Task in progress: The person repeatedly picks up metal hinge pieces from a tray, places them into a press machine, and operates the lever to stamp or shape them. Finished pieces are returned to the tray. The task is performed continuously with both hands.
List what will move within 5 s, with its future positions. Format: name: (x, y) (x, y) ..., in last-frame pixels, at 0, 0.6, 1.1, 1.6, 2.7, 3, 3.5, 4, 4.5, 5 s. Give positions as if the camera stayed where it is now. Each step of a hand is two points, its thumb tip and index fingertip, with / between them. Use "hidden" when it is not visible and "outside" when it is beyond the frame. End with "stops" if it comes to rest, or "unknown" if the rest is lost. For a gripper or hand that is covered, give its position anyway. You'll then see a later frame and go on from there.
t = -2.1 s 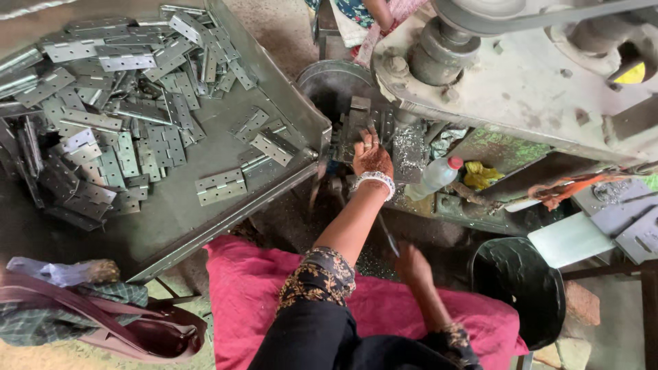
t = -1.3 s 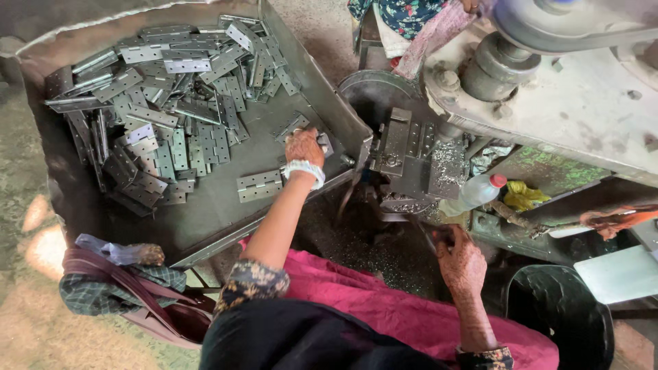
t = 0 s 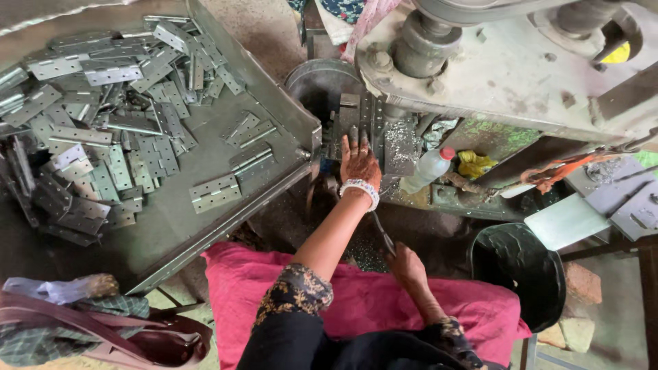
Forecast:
bent metal press lever: (382, 232) (389, 226) (389, 217) (391, 220) (387, 228) (388, 229) (393, 219) (387, 231) (394, 215) (384, 213)
perforated steel hinge: (367, 144) (370, 134) (372, 144) (372, 142) (367, 151) (368, 149) (370, 133) (371, 125) (370, 118) (370, 118)
perforated steel hinge: (215, 193) (215, 193) (215, 193) (215, 193) (215, 193) (215, 193) (215, 193) (215, 193) (217, 189) (309, 161)
left hand: (370, 158)/(366, 140) (370, 153)/(368, 134) (375, 170)/(365, 152) (388, 162)/(382, 161) (378, 166)/(367, 159) (375, 169)/(371, 163) (373, 159)/(368, 153) (374, 147)/(368, 136) (225, 180)/(210, 166) (300, 172)/(303, 162)
right hand: (386, 240)/(400, 241) (388, 241)/(401, 239) (388, 235)/(402, 226) (388, 231)/(402, 223) (388, 241)/(400, 238) (387, 240)/(400, 241) (389, 238)/(401, 236) (390, 241)/(398, 237) (412, 216)/(417, 205) (386, 226)/(400, 213)

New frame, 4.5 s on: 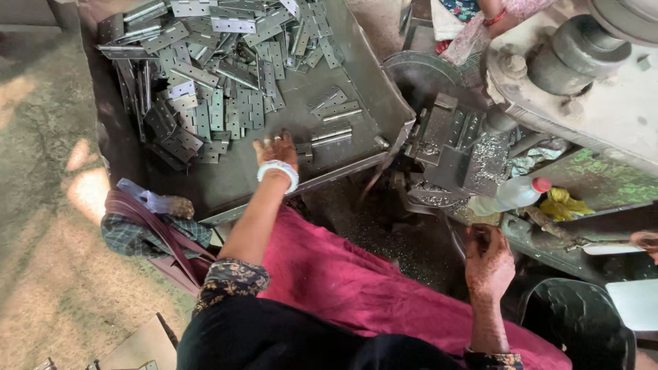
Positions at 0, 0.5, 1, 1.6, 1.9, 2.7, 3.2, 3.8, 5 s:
bent metal press lever: (451, 230) (441, 225) (447, 229) (434, 246) (435, 247) (435, 241) (441, 235) stops
perforated steel hinge: (288, 153) (384, 152) (442, 164) (447, 157) (450, 147) (456, 138) (455, 141) (451, 159) (459, 136)
left hand: (295, 148)/(286, 131) (369, 159)/(375, 151) (441, 184)/(437, 167) (449, 176)/(445, 155) (451, 166)/(453, 147) (445, 166)/(445, 151) (447, 169)/(441, 155) (452, 176)/(443, 166) (445, 162)/(447, 144)
right hand: (471, 237)/(480, 227) (438, 238)/(457, 230) (436, 239)/(457, 234) (433, 255)/(445, 260) (432, 254)/(445, 256) (433, 254)/(445, 257) (440, 245)/(461, 239) (443, 241)/(459, 237) (433, 254)/(448, 259)

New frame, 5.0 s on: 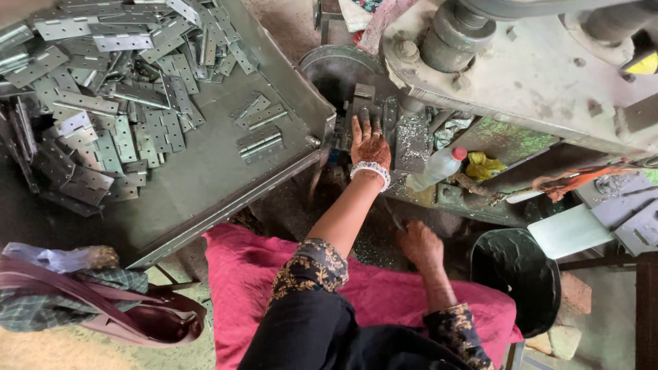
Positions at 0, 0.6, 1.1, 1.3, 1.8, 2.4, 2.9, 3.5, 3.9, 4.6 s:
bent metal press lever: (393, 215) (389, 228) (397, 198) (397, 198) (397, 198) (427, 198) (407, 201) (388, 221) (385, 230) (401, 207)
perforated steel hinge: (260, 144) (260, 144) (267, 141) (272, 140) (338, 205) (372, 150) (375, 144) (379, 133) (381, 126) (380, 152)
left hand: (378, 147)/(377, 130) (377, 144)/(374, 131) (265, 144)/(261, 129) (276, 144)/(265, 131) (343, 196)/(339, 192) (366, 156)/(366, 145) (379, 162)/(374, 157) (379, 157)/(377, 148) (380, 149)/(378, 135) (365, 173)/(369, 156)
right hand: (387, 236)/(401, 236) (388, 248)/(397, 246) (413, 203)/(423, 193) (378, 201)/(388, 192) (350, 206)/(345, 199) (386, 184)/(395, 162) (405, 212)/(408, 216) (386, 232)/(401, 237) (384, 235)/(397, 240) (403, 210)/(415, 199)

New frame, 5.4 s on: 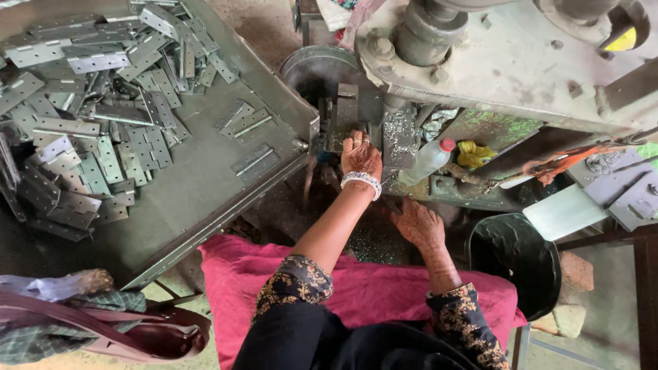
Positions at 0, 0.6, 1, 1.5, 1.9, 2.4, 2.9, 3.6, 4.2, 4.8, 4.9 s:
bent metal press lever: (392, 206) (382, 226) (384, 220) (388, 215) (389, 223) (394, 208) (391, 207) (387, 214) (381, 224) stops
perforated steel hinge: (370, 139) (370, 132) (370, 125) (371, 117) (370, 109) (370, 109) (370, 109) (370, 109) hidden hidden hidden
perforated steel hinge: (255, 162) (255, 162) (255, 162) (255, 162) (255, 162) (261, 160) (357, 142) (366, 138) (365, 133) (369, 123) (367, 121)
left hand: (373, 159)/(368, 155) (369, 154)/(367, 145) (368, 153)/(365, 139) (368, 146)/(363, 131) (360, 144)/(359, 133) (271, 170)/(252, 153) (365, 148)/(360, 150) (366, 168)/(364, 156) (371, 159)/(366, 145) (368, 143)/(364, 126) (368, 151)/(367, 135)
right hand: (386, 221)/(403, 214) (383, 237)/(394, 236) (388, 235)/(401, 230) (387, 235)/(402, 231) (386, 238)/(398, 227) (407, 206)/(413, 197) (389, 218)/(404, 199) (385, 228)/(400, 231) (377, 232)/(392, 237) (382, 232)/(396, 235) (383, 234)/(395, 239)

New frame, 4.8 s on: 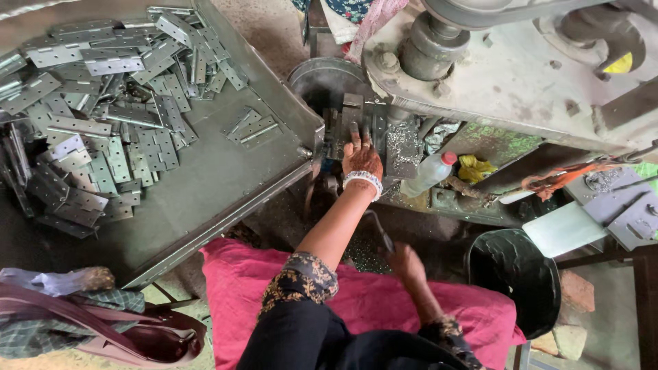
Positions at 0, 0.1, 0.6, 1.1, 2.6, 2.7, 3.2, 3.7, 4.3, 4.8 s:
bent metal press lever: (382, 233) (382, 234) (383, 232) (390, 218) (383, 236) (382, 232) (384, 225) (397, 213) (392, 211) (384, 232)
perforated steel hinge: (372, 134) (371, 132) (371, 129) (375, 136) (372, 134) (372, 132) (373, 119) stops
perforated steel hinge: (258, 131) (258, 131) (258, 131) (258, 131) (258, 131) (258, 131) (258, 131) (266, 144) (366, 155) (369, 147)
perforated steel hinge: (243, 123) (243, 123) (243, 123) (243, 123) (243, 123) (243, 123) (243, 123) (259, 140) (259, 164) (259, 164)
left hand: (371, 153)/(368, 137) (371, 161)/(370, 146) (370, 152)/(368, 138) (384, 157)/(379, 154) (369, 154)/(365, 140) (368, 159)/(367, 149) (346, 171)/(344, 155) (274, 151)/(258, 135) (377, 162)/(371, 157) (378, 161)/(368, 151)
right hand: (381, 242)/(396, 246) (383, 245)/(395, 250) (384, 243)/(397, 235) (396, 220)/(407, 211) (385, 242)/(399, 246) (385, 246)/(398, 246) (392, 240)/(410, 226) (407, 205)/(416, 200) (395, 225)/(407, 206) (384, 246)/(398, 244)

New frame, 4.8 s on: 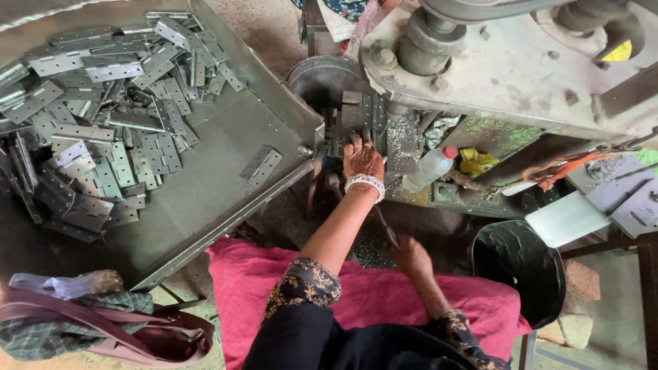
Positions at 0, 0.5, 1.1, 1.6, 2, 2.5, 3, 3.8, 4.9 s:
bent metal press lever: (388, 228) (386, 232) (395, 218) (397, 200) (406, 203) (395, 209) (389, 226) (385, 230) (397, 206)
perforated steel hinge: (370, 144) (370, 139) (374, 127) (373, 153) (377, 135) (372, 143) (373, 136) (373, 127) (376, 120)
left hand: (379, 158)/(369, 147) (373, 157)/(369, 139) (374, 151)/(370, 137) (366, 166)/(366, 152) (387, 152)/(383, 148) (377, 159)/(370, 140) (374, 162)/(371, 149) (374, 152)/(370, 140) (271, 167)/(243, 148)
right hand: (388, 242)/(401, 239) (392, 241)/(403, 237) (390, 237)/(406, 239) (399, 213)/(408, 200) (401, 205)/(410, 200) (392, 225)/(406, 219) (391, 233)/(405, 232) (385, 238)/(400, 239) (411, 196)/(419, 192)

